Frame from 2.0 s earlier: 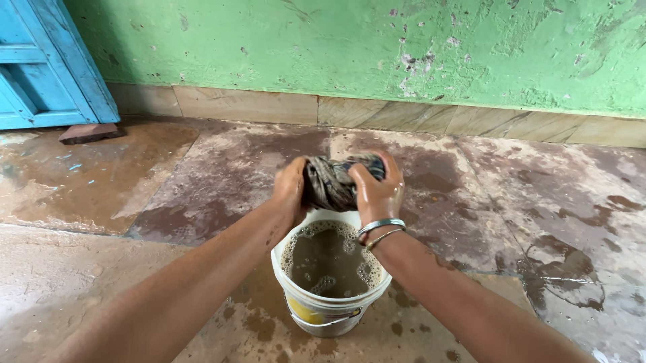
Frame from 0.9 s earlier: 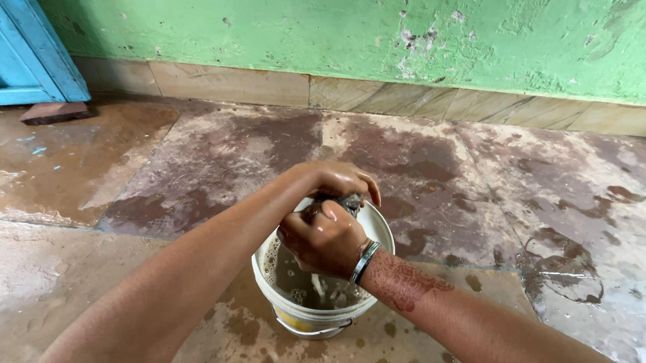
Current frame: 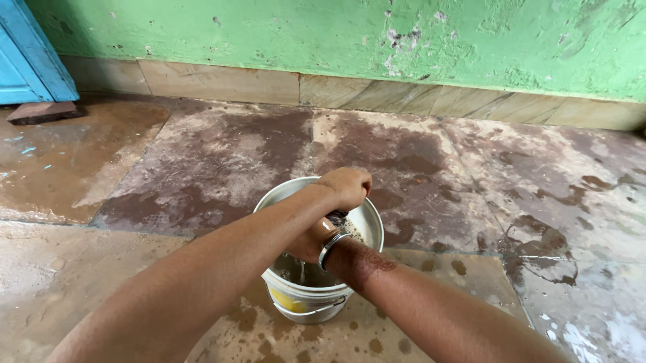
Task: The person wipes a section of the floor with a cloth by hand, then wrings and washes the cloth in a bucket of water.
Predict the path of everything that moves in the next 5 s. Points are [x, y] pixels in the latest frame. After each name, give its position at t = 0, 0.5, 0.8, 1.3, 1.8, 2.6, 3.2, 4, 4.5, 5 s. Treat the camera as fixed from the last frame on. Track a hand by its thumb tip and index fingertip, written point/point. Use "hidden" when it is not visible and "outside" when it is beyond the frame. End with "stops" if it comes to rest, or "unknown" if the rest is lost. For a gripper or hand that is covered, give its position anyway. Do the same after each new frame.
brown patterned cloth: [337, 216] [332, 213] [328, 211] [322, 208] [353, 181] [492, 166] [440, 185] [460, 206] [560, 174] [519, 208]
left hand: [359, 191]/[365, 192] [354, 199]/[364, 198] [357, 203]/[367, 204] [342, 165]/[340, 179] [323, 137]/[330, 171] [430, 211]/[424, 177] [467, 66]/[461, 59] [430, 89]/[411, 95] [479, 184]/[457, 153] [541, 171]/[495, 115]
right hand: [300, 248]/[294, 238] [304, 259]/[296, 246] [301, 256]/[291, 242] [335, 246]/[322, 230] [409, 125]/[413, 128] [544, 30]/[552, 39] [490, 82]/[459, 85] [476, 180]/[456, 177] [581, 59]/[596, 16] [604, 82]/[592, 44]

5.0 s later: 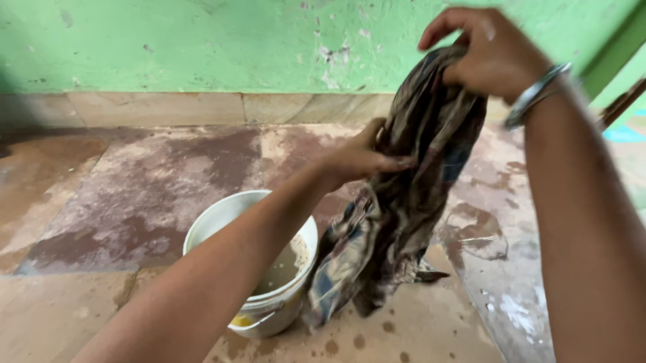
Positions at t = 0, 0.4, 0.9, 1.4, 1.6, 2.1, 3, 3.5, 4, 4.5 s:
brown patterned cloth: [409, 192] [394, 169] [366, 152] [412, 158] [417, 172] [384, 151] outside hidden hidden hidden
left hand: [415, 158]/[386, 115] [408, 127]/[404, 120] [332, 86]/[330, 94] [343, 179]/[340, 193] [339, 194]/[333, 188] [355, 165]/[343, 130] outside unknown
right hand: [447, 81]/[433, 52] [401, 41]/[404, 31] [352, 197]/[341, 187] [408, 129]/[419, 98] [403, 137]/[409, 108] [394, 121]/[399, 98] outside unknown

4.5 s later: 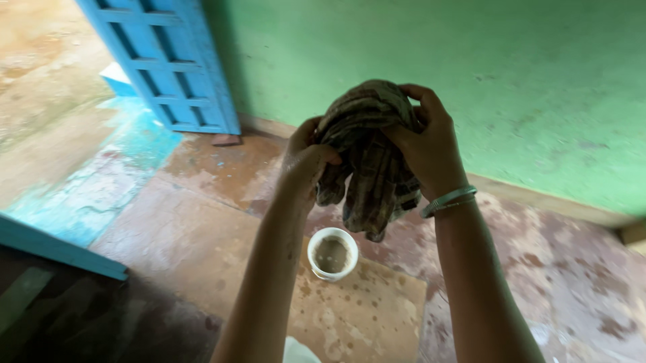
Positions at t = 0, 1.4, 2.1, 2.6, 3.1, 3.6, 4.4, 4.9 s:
brown patterned cloth: [369, 153] [62, 353] outside hidden hidden hidden hidden hidden
left hand: [335, 157]/[338, 120] outside outside unknown
right hand: [383, 123]/[395, 91] [39, 334]/outside outside unknown

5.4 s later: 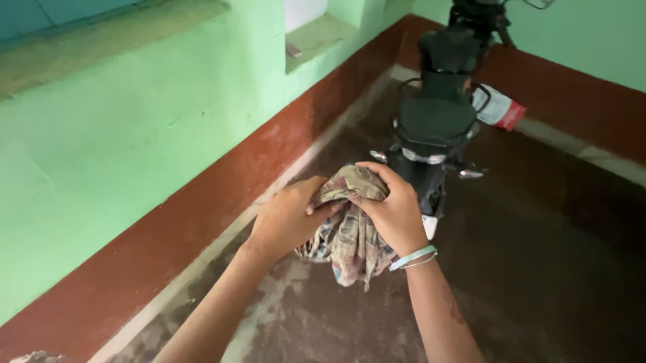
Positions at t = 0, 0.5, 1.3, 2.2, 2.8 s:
brown patterned cloth: [348, 222] [334, 152] [354, 115] [397, 106] [411, 106]
left hand: [339, 205]/[330, 187] [327, 138]/[319, 123] [348, 99]/[348, 91] [391, 92]/[389, 86] [408, 98]/[406, 89]
right hand: [351, 196]/[357, 169] [337, 134]/[337, 112] [360, 107]/[365, 91] [401, 97]/[404, 79] [417, 97]/[418, 83]

